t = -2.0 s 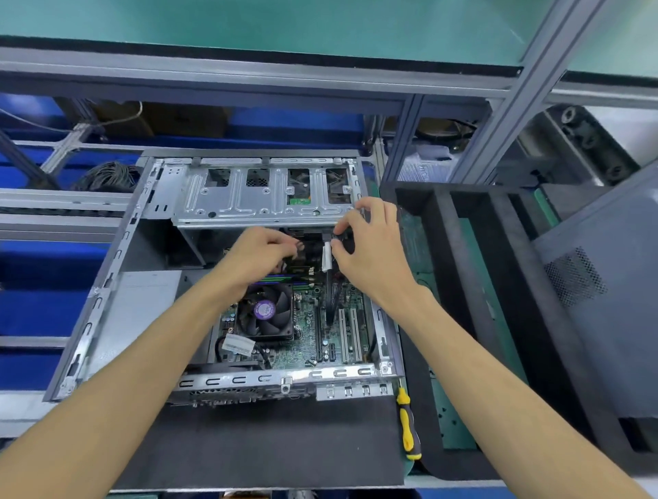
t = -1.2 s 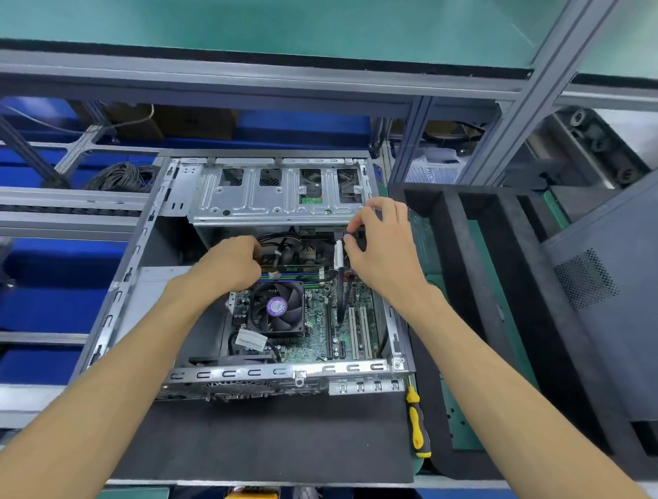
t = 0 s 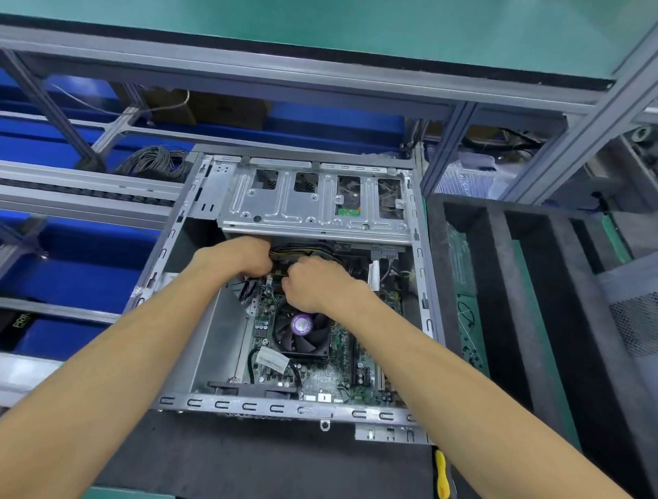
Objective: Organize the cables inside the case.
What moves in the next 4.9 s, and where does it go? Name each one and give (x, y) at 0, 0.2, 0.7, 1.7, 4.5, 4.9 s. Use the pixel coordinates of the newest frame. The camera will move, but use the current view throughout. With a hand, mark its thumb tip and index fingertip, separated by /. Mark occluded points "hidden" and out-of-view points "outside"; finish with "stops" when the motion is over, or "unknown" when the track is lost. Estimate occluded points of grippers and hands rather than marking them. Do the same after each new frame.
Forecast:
black and yellow power cable bundle: (284, 254) (285, 252) (285, 251) (283, 250) (322, 271) (327, 266)
right hand: (288, 278)/(297, 278) (287, 278)/(299, 279) (293, 277)/(305, 286) (305, 281)/(307, 287) (349, 251)/(323, 263) (386, 222)/(391, 197)

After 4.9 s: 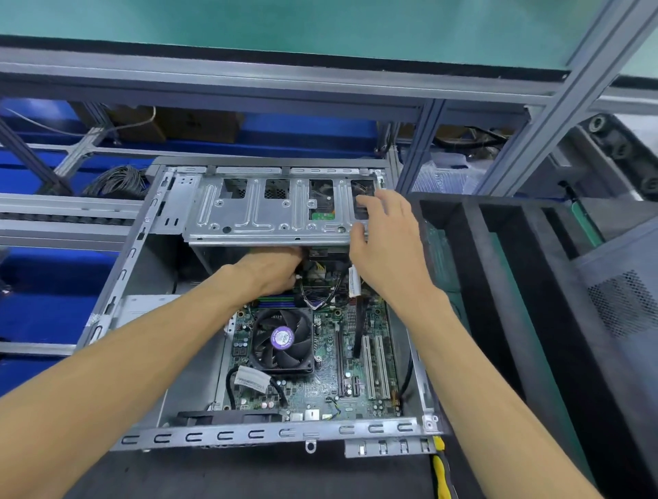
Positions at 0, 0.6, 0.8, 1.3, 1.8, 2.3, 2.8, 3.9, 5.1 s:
black and yellow power cable bundle: (305, 274) (309, 270) (310, 270) (308, 271) (309, 272) (304, 270) (253, 265) (262, 268) (262, 268)
black data cable with white label: (355, 282) (355, 282) (355, 282) (355, 282) (355, 282) (355, 282) (355, 282) (358, 280) (367, 263)
left hand: (290, 269)/(293, 265) (304, 272)/(292, 268) (314, 269)/(296, 270) (306, 271)/(290, 272) (309, 272)/(291, 276) (310, 278)/(292, 273) (312, 292)/(319, 279) (359, 274)/(350, 303) (371, 257)/(361, 288)
right hand: (361, 222)/(364, 197) (357, 226)/(358, 209) (356, 225)/(358, 212) (356, 225)/(356, 212) (356, 226)/(358, 212) (360, 218)/(357, 211) (383, 223)/(379, 205) (373, 238)/(361, 223) (372, 238)/(361, 216)

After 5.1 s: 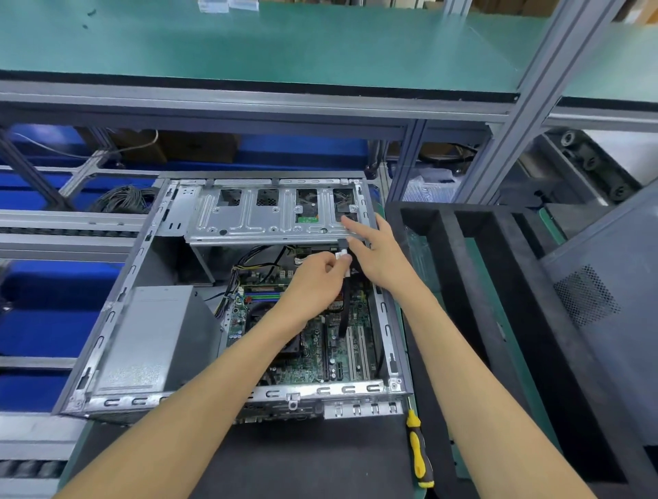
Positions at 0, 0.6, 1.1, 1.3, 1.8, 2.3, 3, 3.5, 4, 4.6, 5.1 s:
black data cable with white label: (342, 255) (330, 274) (336, 263) (312, 265) stops
black cable with orange connector: (381, 359) (381, 359) (381, 359) (381, 359) (381, 359) (377, 358) (378, 349) (364, 311) (354, 296) (352, 345) (354, 336)
left hand: (348, 252)/(339, 279) (337, 270)/(331, 289) (320, 304)/(337, 305) (312, 306)/(339, 317) (340, 300)/(343, 301) (388, 363)/(377, 373) (378, 340)/(362, 360) (370, 327)/(356, 355) (332, 306)/(360, 286) (367, 287)/(365, 299) (362, 274)/(366, 286)
right hand: (350, 237)/(341, 219) (349, 236)/(341, 216) (352, 235)/(340, 219) (353, 235)/(338, 221) (373, 229)/(365, 211) (367, 240)/(367, 215) stops

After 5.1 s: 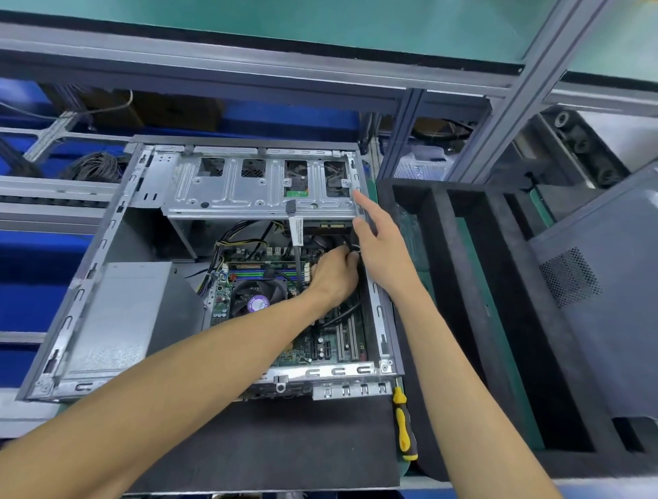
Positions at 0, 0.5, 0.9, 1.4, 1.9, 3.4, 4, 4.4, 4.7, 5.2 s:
black cable with orange connector: (342, 315) (340, 332) (340, 335) (342, 324) (341, 332) stops
left hand: (352, 252)/(356, 265) (351, 257)/(355, 270) (350, 263)/(355, 274) (350, 266)/(356, 275) (349, 262)/(355, 271) (347, 257)/(347, 272) (346, 258)/(343, 266) (335, 263)/(341, 260) (347, 274)/(353, 272) (356, 262)/(360, 266)

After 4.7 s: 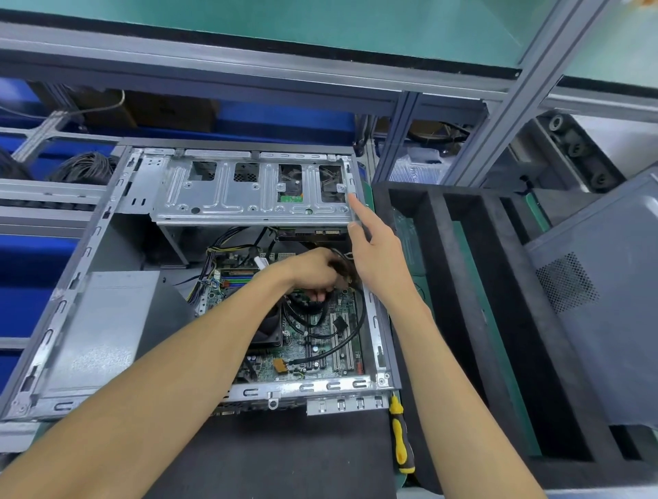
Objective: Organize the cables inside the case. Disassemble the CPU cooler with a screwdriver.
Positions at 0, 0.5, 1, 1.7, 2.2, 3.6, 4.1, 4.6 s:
yellow and black screwdriver: (401, 433) (401, 433) (401, 433) (401, 433) (401, 431) (313, 251) (295, 258) (289, 265)
left hand: (342, 281)/(348, 279) (352, 269)/(357, 273) (300, 298)/(298, 288) (308, 255)/(341, 251) (365, 329)/(391, 332) (279, 336)/(279, 271) stops
right hand: (357, 221)/(353, 191) (356, 222)/(353, 191) (357, 220)/(354, 191) (423, 252)/(415, 244) (393, 436)/(412, 439) (307, 242)/(319, 249) (281, 246)/(301, 250) (273, 235)/(286, 232)

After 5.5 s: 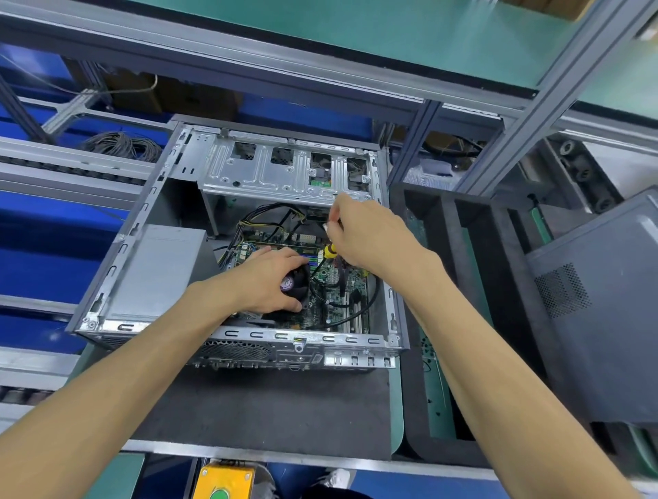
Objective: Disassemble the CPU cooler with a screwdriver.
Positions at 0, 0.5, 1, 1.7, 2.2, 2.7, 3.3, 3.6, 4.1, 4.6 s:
yellow and black screwdriver: (331, 247) (331, 247) (323, 252) (328, 256) (346, 257) (332, 282) (330, 283) hidden hidden hidden
left hand: (307, 305)/(308, 252) (303, 303)/(305, 250) (301, 304)/(304, 251) (301, 304)/(306, 252) (299, 315)/(303, 255) (296, 314)/(302, 256) (297, 313)/(303, 255) (288, 321)/(298, 256) (287, 319)/(299, 263) (287, 319)/(296, 258)
right hand: (328, 216)/(336, 212) (329, 230)/(328, 212) (321, 228)/(326, 217) (314, 222)/(328, 216) (343, 229)/(355, 240) (328, 256)/(337, 267) (325, 251)/(335, 256) (329, 256)/(344, 265) (322, 264)/(324, 263) (315, 260)/(314, 233)

